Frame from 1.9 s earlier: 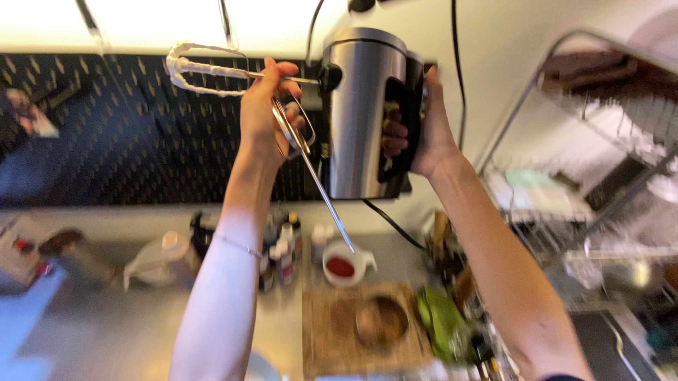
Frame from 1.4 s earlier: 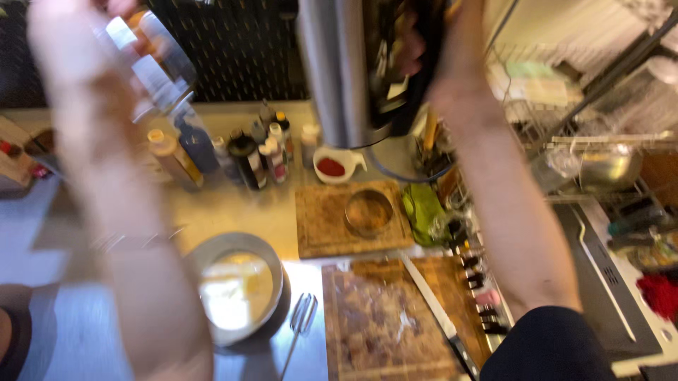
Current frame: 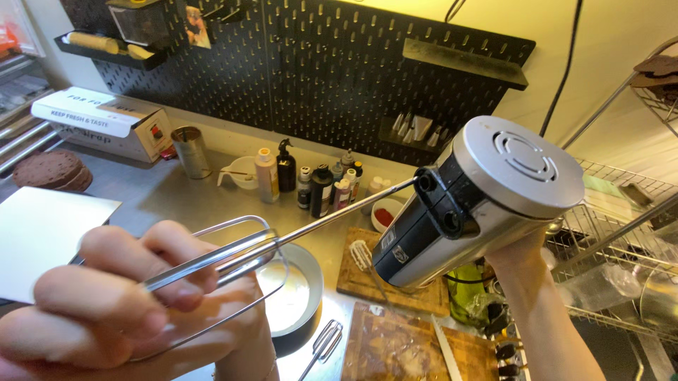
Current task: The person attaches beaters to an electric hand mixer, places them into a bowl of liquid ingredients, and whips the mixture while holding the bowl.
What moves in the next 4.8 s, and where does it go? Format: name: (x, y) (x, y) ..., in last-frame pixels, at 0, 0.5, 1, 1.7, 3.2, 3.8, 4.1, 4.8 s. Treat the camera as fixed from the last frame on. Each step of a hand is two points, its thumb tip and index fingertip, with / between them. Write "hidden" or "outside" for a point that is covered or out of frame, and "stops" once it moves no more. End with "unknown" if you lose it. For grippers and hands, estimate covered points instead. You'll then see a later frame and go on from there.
silver and black electric hand mixer: (477, 206) (466, 196) (446, 162) (433, 175) (358, 211) (313, 217) (279, 217) (292, 207)
clean steel beater: (249, 254) (202, 188) (250, 133) (261, 113) (262, 211) (261, 228) (251, 230) (248, 214)
clean steel beater: (324, 345) (324, 345) (283, 337) (62, 294) (260, 229) (266, 236) (255, 235) (251, 220)
metal mixing bowl of cream: (284, 290) (284, 290) (284, 290) (284, 290) (280, 245) (289, 241) (286, 234) (289, 229)
left hand: outside/(115, 341) outside/(126, 130) (322, 295)/(326, 269) outside (239, 205)/(268, 205) (247, 255)/(241, 249) (259, 257)/(254, 246) (270, 259)/(260, 242)
right hand: (541, 165)/(498, 174) (533, 178)/(488, 187) (540, 151)/(490, 159) (512, 156)/(470, 133) (406, 163)/(391, 191) (305, 198)/(311, 181) (264, 201)/(274, 183) (271, 192)/(292, 169)

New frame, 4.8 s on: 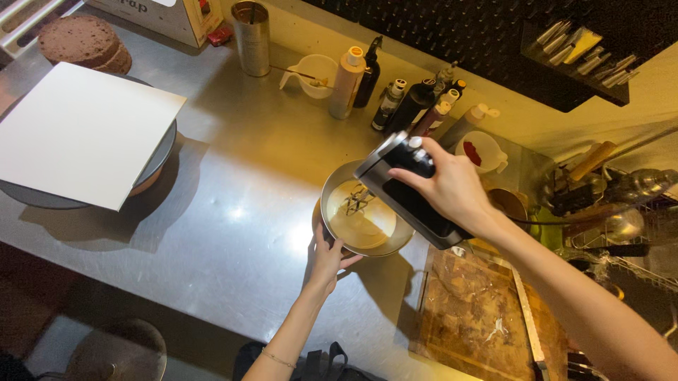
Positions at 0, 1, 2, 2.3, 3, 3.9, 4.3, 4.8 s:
silver and black electric hand mixer: (413, 193) (424, 208) (410, 188) (419, 195) (412, 197) (397, 177) (395, 173) (406, 196)
clean steel beater: (357, 198) (371, 216) (363, 194) (375, 206) (365, 203) (357, 188) (358, 186) (369, 214)
clean steel beater: (360, 205) (375, 222) (366, 200) (378, 212) (369, 209) (362, 193) (363, 190) (377, 218)
left hand: (341, 240)/(324, 220) (340, 238)/(320, 220) (341, 235)/(326, 213) (341, 234)/(325, 213) (343, 230)/(328, 208) (314, 234)/(299, 220) (319, 238)/(303, 223) (345, 230)/(332, 220)
right hand: (393, 174)/(410, 147) (400, 189)/(417, 162) (388, 175)/(405, 156) (397, 180)/(415, 158) (396, 167)/(410, 154) (374, 155)/(400, 144) (371, 149)/(399, 138) (381, 171)/(409, 160)

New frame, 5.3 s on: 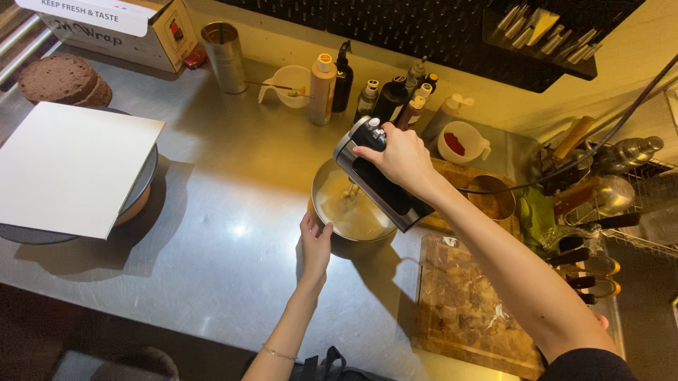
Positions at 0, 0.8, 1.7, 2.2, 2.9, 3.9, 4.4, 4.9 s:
silver and black electric hand mixer: (381, 175) (375, 164) (379, 172) (388, 189) (374, 167) (382, 177) (369, 163) (369, 171)
clean steel beater: (350, 189) (345, 186) (348, 188) (357, 207) (345, 183) (351, 194) (338, 180) (339, 192)
clean steel beater: (355, 193) (352, 189) (354, 191) (362, 211) (350, 186) (356, 197) (344, 183) (346, 195)
left hand: (329, 224)/(309, 214) (319, 297)/(315, 270) (329, 249)/(319, 233) (349, 237)/(335, 234) (309, 210)/(299, 210) (318, 218)/(312, 218) (327, 220)/(307, 207) (328, 224)/(306, 210)
right hand: (354, 150)/(381, 139) (349, 142)/(378, 126) (352, 147)/(382, 131) (359, 169)/(387, 153) (348, 144)/(376, 127) (355, 156)/(381, 143) (342, 140)/(370, 126) (341, 150)/(369, 134)

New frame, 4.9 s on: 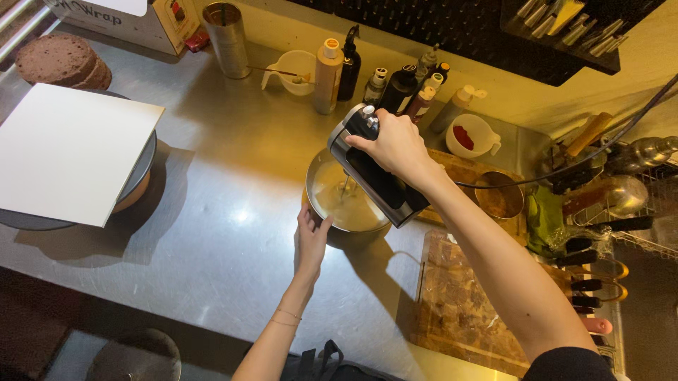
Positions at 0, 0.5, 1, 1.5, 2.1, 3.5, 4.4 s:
clean steel beater: (344, 186) (338, 177) (340, 189) (332, 176) (342, 193) (348, 179) (348, 179)
clean steel beater: (351, 189) (343, 180) (347, 193) (337, 180) (348, 197) (353, 184) (355, 183)
left hand: (331, 217)/(309, 202) (343, 232)/(319, 221) (318, 214)/(296, 201) (333, 223)/(323, 213) (323, 210)/(304, 198) (337, 223)/(314, 216) (341, 225)/(319, 222)
right hand: (347, 142)/(378, 125) (344, 134)/(375, 118) (346, 143)/(376, 125) (339, 137)/(368, 119) (348, 150)/(378, 134) (357, 140)/(383, 128) (359, 134)/(387, 122)

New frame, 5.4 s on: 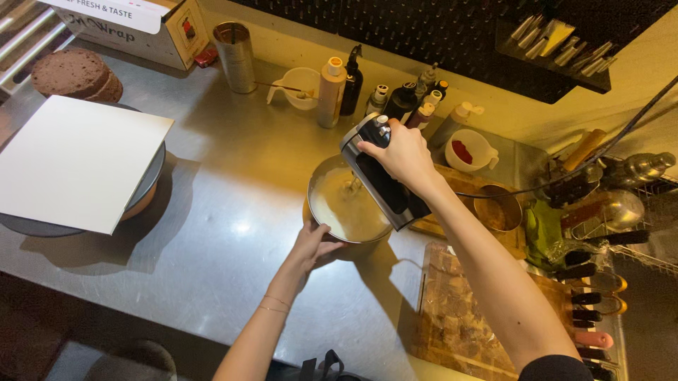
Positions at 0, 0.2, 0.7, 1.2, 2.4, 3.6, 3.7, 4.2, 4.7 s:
silver and black electric hand mixer: (383, 171) (371, 172) (363, 192) (370, 189) (373, 175) (379, 183) (376, 180) (371, 181) (369, 180)
clean steel beater: (350, 184) (334, 188) (329, 205) (333, 201) (337, 187) (342, 190) (340, 190) stops
clean steel beater: (356, 187) (340, 191) (335, 209) (339, 205) (342, 191) (347, 194) (346, 194) stops
metal mixing bowl of cream: (351, 199) (340, 201) (335, 201) (339, 201) (343, 196) stops
left hand: (326, 223)/(317, 217) (300, 204)/(284, 201) (330, 238)/(309, 226) (324, 235)/(310, 219) (317, 220)/(310, 206) (369, 125)/(368, 124) (365, 123)/(364, 122) (369, 128)/(360, 124) (371, 125)/(362, 125)
right hand: (359, 145)/(386, 131) (345, 147)/(372, 133) (336, 172)/(363, 154) (343, 165)/(369, 150) (350, 148)/(375, 137) (353, 153)/(372, 134) (356, 151)/(370, 132) (353, 154)/(365, 130) (351, 155)/(367, 132)

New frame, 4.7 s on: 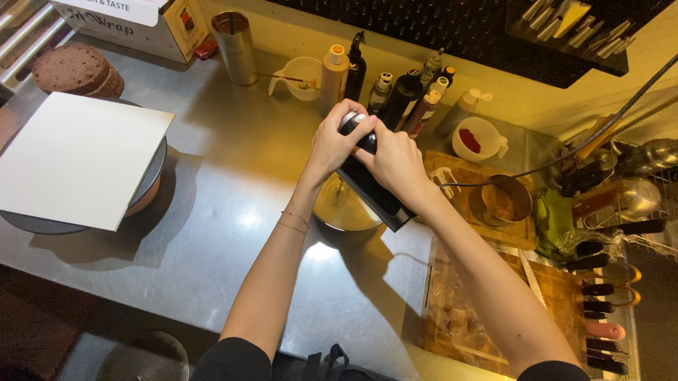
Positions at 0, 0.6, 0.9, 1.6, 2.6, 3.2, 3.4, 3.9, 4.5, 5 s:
silver and black electric hand mixer: (373, 176) (369, 164) (369, 179) (373, 182) (385, 174) (376, 170) (369, 165) (360, 160) (349, 166) (386, 168)
clean steel beater: (339, 189) (338, 178) (334, 193) (339, 195) (352, 189) (340, 183) (333, 178) (330, 180) (318, 186) (351, 181)
clean steel beater: (345, 194) (343, 182) (340, 197) (344, 199) (358, 193) (346, 187) (338, 182) (335, 183) (323, 190) (356, 185)
metal mixing bowl of cream: (347, 195) (347, 195) (342, 187) (344, 191) (349, 191) (346, 193) (341, 191) (340, 193) (328, 194) (360, 193)
left hand: (374, 119)/(365, 119) (286, 218)/(309, 227) (341, 220)/(339, 214) (311, 198)/(300, 192) (336, 225)/(323, 207) (319, 212)/(306, 201) (319, 214)/(306, 206) (323, 224)/(312, 208) (331, 233)/(302, 210) (336, 215)/(323, 186)
right hand: (354, 150)/(370, 125) (353, 137)/(377, 117) (350, 158)/(370, 131) (355, 160)/(372, 135) (366, 154)/(387, 131) (360, 146)/(380, 125) (351, 143)/(372, 120) (338, 142)/(360, 114) (329, 147)/(347, 118) (366, 146)/(389, 121)

